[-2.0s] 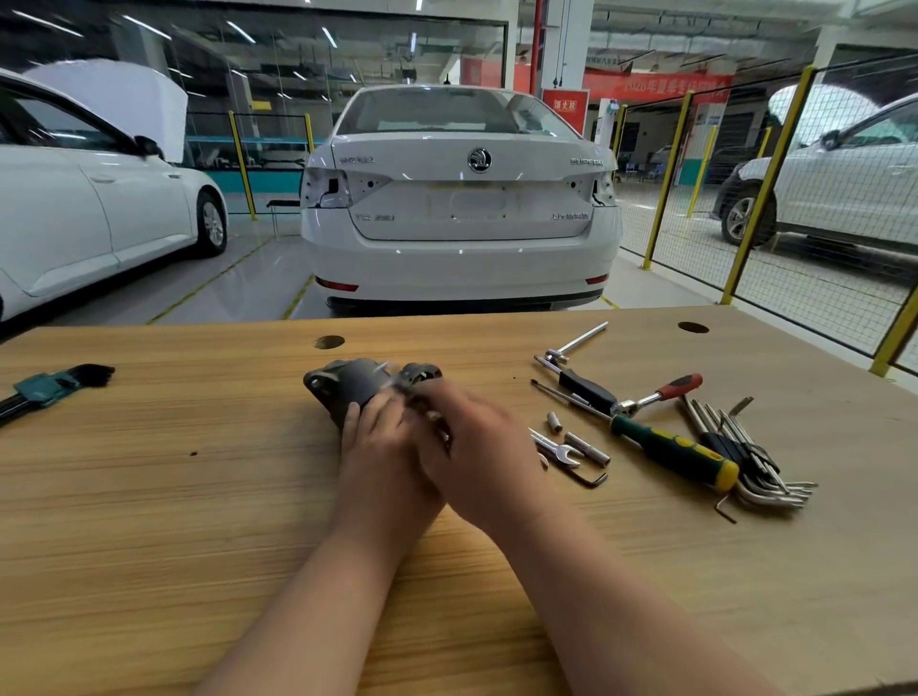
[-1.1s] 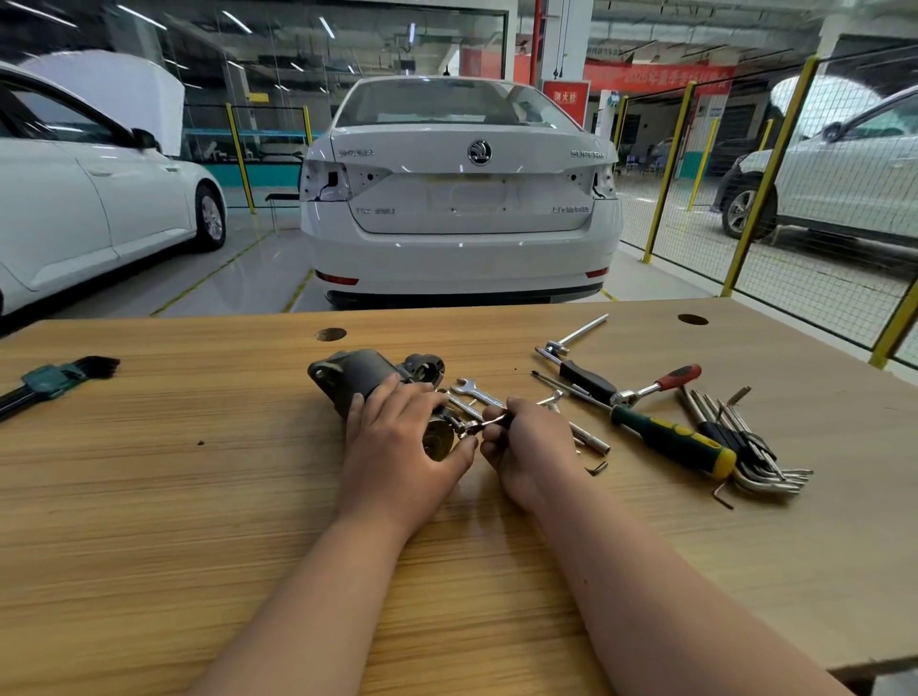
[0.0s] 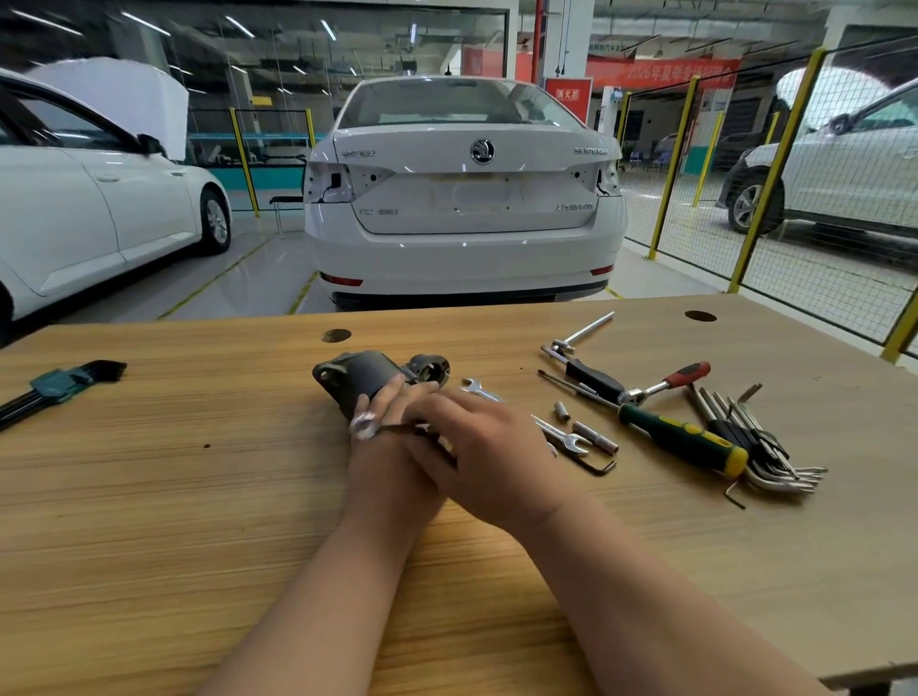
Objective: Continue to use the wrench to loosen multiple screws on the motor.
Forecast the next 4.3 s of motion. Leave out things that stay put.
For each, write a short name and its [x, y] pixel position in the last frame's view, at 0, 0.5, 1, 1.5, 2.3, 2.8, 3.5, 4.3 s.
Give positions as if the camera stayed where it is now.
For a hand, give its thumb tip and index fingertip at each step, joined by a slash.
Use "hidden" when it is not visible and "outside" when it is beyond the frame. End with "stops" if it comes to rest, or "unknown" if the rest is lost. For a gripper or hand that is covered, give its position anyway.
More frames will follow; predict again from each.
silver combination wrench: [407, 428] [519, 401] [518, 394] [516, 365] [516, 407] [459, 393] [519, 412] [444, 399]
left hand: [444, 435]/[435, 400] [481, 437]/[452, 394] [478, 432]/[453, 395] [475, 424]/[452, 390] [476, 436]/[451, 398] [473, 425]/[446, 393] [480, 436]/[453, 397] [459, 431]/[445, 399]
right hand: [409, 427]/[402, 411] [514, 385]/[505, 387] [515, 371]/[507, 373] [491, 357]/[478, 362] [507, 391]/[494, 396] [445, 399]/[434, 396] [510, 400]/[502, 400] [432, 403]/[418, 395]

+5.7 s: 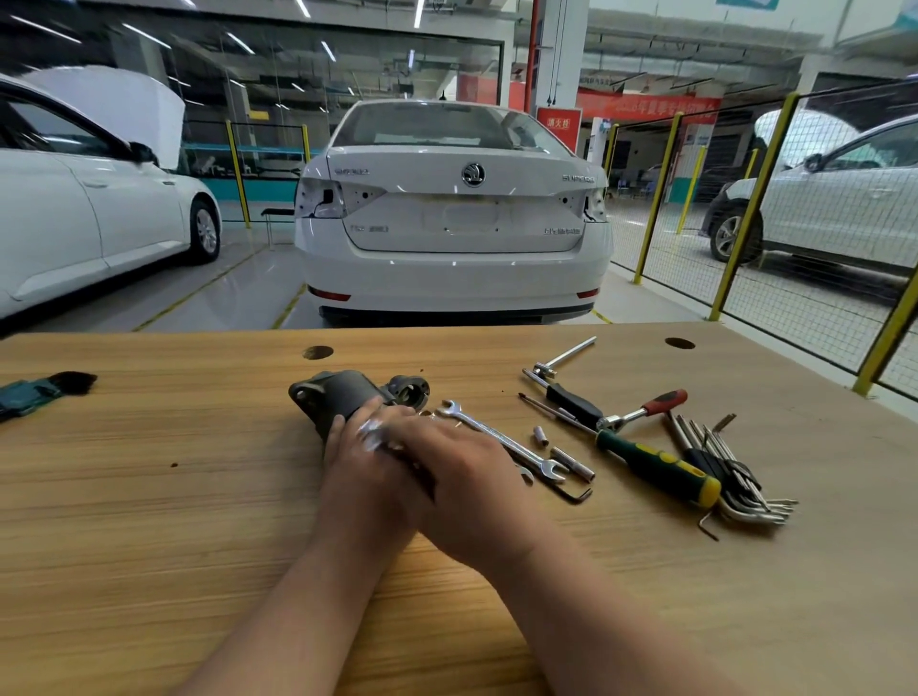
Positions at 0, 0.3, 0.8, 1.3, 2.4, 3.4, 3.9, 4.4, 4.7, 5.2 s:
silver combination wrench: [410, 445] [514, 399] [501, 431] [498, 422] [495, 430] [445, 416] [515, 411] [500, 431] [491, 402] [517, 407]
left hand: [426, 462]/[412, 425] [463, 467]/[431, 417] [457, 462]/[430, 425] [453, 463]/[428, 426] [456, 465]/[431, 421] [444, 456]/[422, 415] [458, 467]/[432, 418] [453, 460]/[428, 420] [454, 457]/[428, 418] [461, 454]/[430, 414]
right hand: [389, 453]/[375, 430] [508, 380]/[497, 370] [488, 417]/[480, 416] [486, 403]/[475, 402] [487, 411]/[476, 413] [419, 413]/[414, 426] [511, 392]/[492, 399] [492, 409]/[476, 416] [467, 389]/[454, 401] [513, 380]/[493, 386]

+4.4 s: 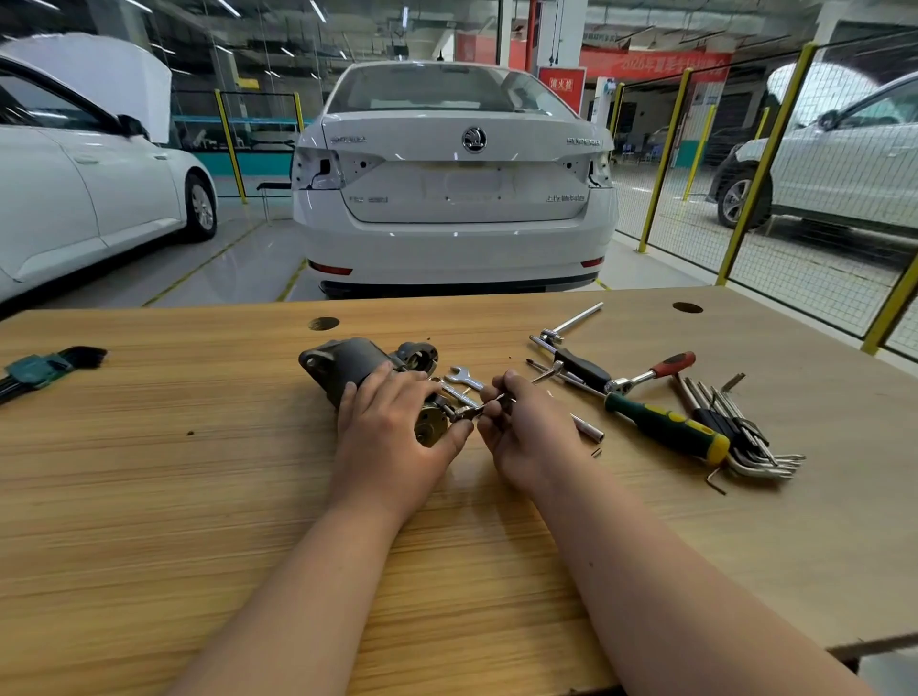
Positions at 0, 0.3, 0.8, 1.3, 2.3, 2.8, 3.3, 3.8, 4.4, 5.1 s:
silver combination wrench: [509, 393] [502, 363] [527, 368] [503, 391] [481, 368] [515, 377] [501, 397] [505, 383] [508, 362] [508, 395]
right hand: [501, 372]/[486, 379] [477, 350]/[464, 363] [522, 341]/[503, 347] [500, 369]/[480, 378] [452, 361]/[444, 377] [516, 348]/[498, 354] [497, 380]/[485, 384] [509, 356]/[491, 362] [499, 335]/[481, 344] [506, 378]/[495, 380]

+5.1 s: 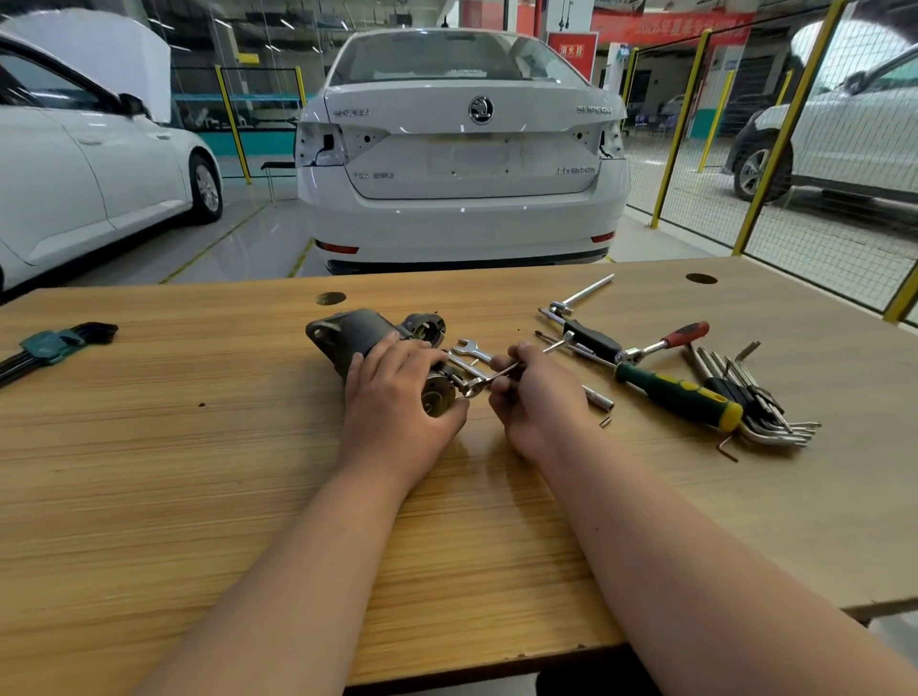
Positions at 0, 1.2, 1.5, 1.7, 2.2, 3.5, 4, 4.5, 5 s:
silver combination wrench: [516, 364] [522, 359] [519, 359] [515, 331] [544, 349] [395, 396] [534, 341] [517, 361] [464, 345]
left hand: [464, 394]/[445, 348] [462, 394]/[444, 349] [463, 394]/[444, 346] [460, 393]/[443, 346] [464, 391]/[445, 345] [439, 389]/[425, 349] [461, 388]/[443, 345] [457, 391]/[441, 347] [449, 389]/[438, 343]
right hand: [514, 348]/[503, 349] [518, 341]/[511, 345] [520, 335]/[513, 334] [499, 312]/[498, 313] [548, 324]/[532, 327] [401, 391]/[390, 375] [534, 314]/[516, 319] [513, 341]/[499, 345] [445, 339]/[437, 342]

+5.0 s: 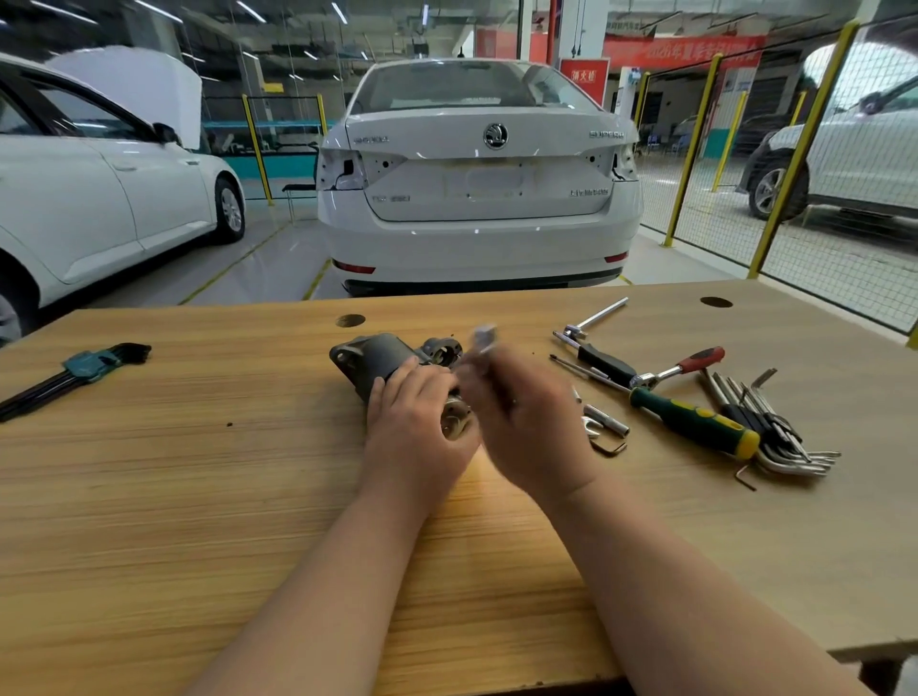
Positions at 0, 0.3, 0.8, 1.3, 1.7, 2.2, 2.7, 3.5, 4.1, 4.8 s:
silver combination wrench: [483, 373] [549, 386] [535, 382] [448, 379] [433, 480] [445, 489] [547, 358] [553, 376] [547, 378] [424, 390]
right hand: [465, 368]/[457, 370] [542, 367]/[530, 369] [531, 356]/[518, 368] [459, 383]/[445, 381] [460, 426]/[422, 419] [457, 454]/[435, 427] [523, 376]/[510, 362] [536, 379]/[508, 366] [528, 373]/[509, 366] [447, 408]/[425, 384]

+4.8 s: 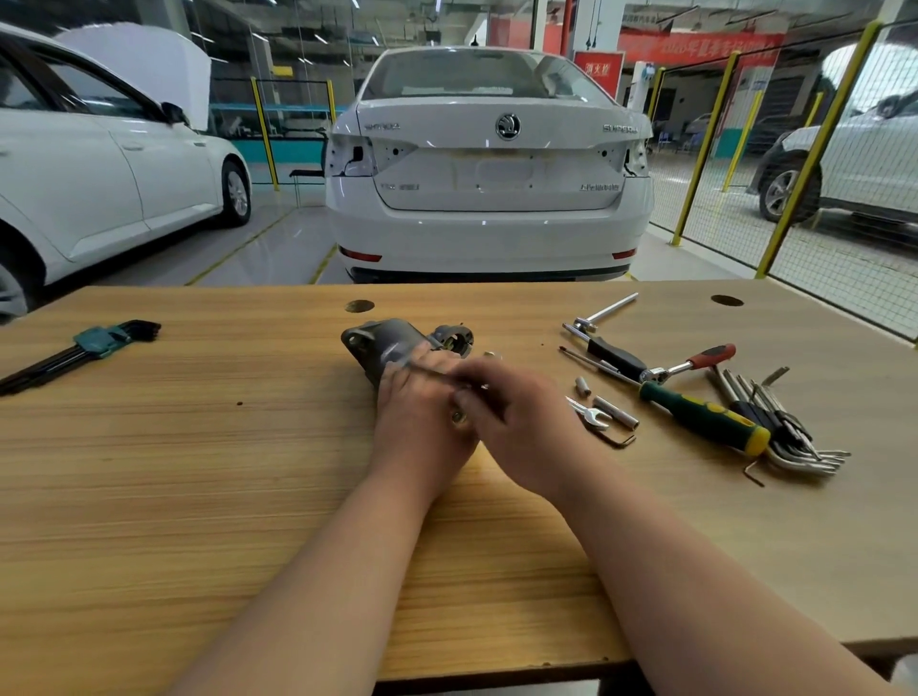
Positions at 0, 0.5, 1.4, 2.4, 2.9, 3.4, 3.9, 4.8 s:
silver combination wrench: [438, 375] [554, 360] [531, 343] [550, 382] [506, 355] [579, 355] [539, 373] [553, 350]
left hand: [474, 391]/[465, 359] [492, 404]/[472, 361] [498, 395]/[471, 363] [487, 405]/[472, 357] stops
right hand: [460, 393]/[439, 368] [546, 351]/[535, 354] [513, 345]/[507, 345] [537, 379]/[529, 375] [488, 365]/[476, 360] [567, 352]/[558, 342] [539, 362]/[530, 353] [540, 342]/[528, 341]

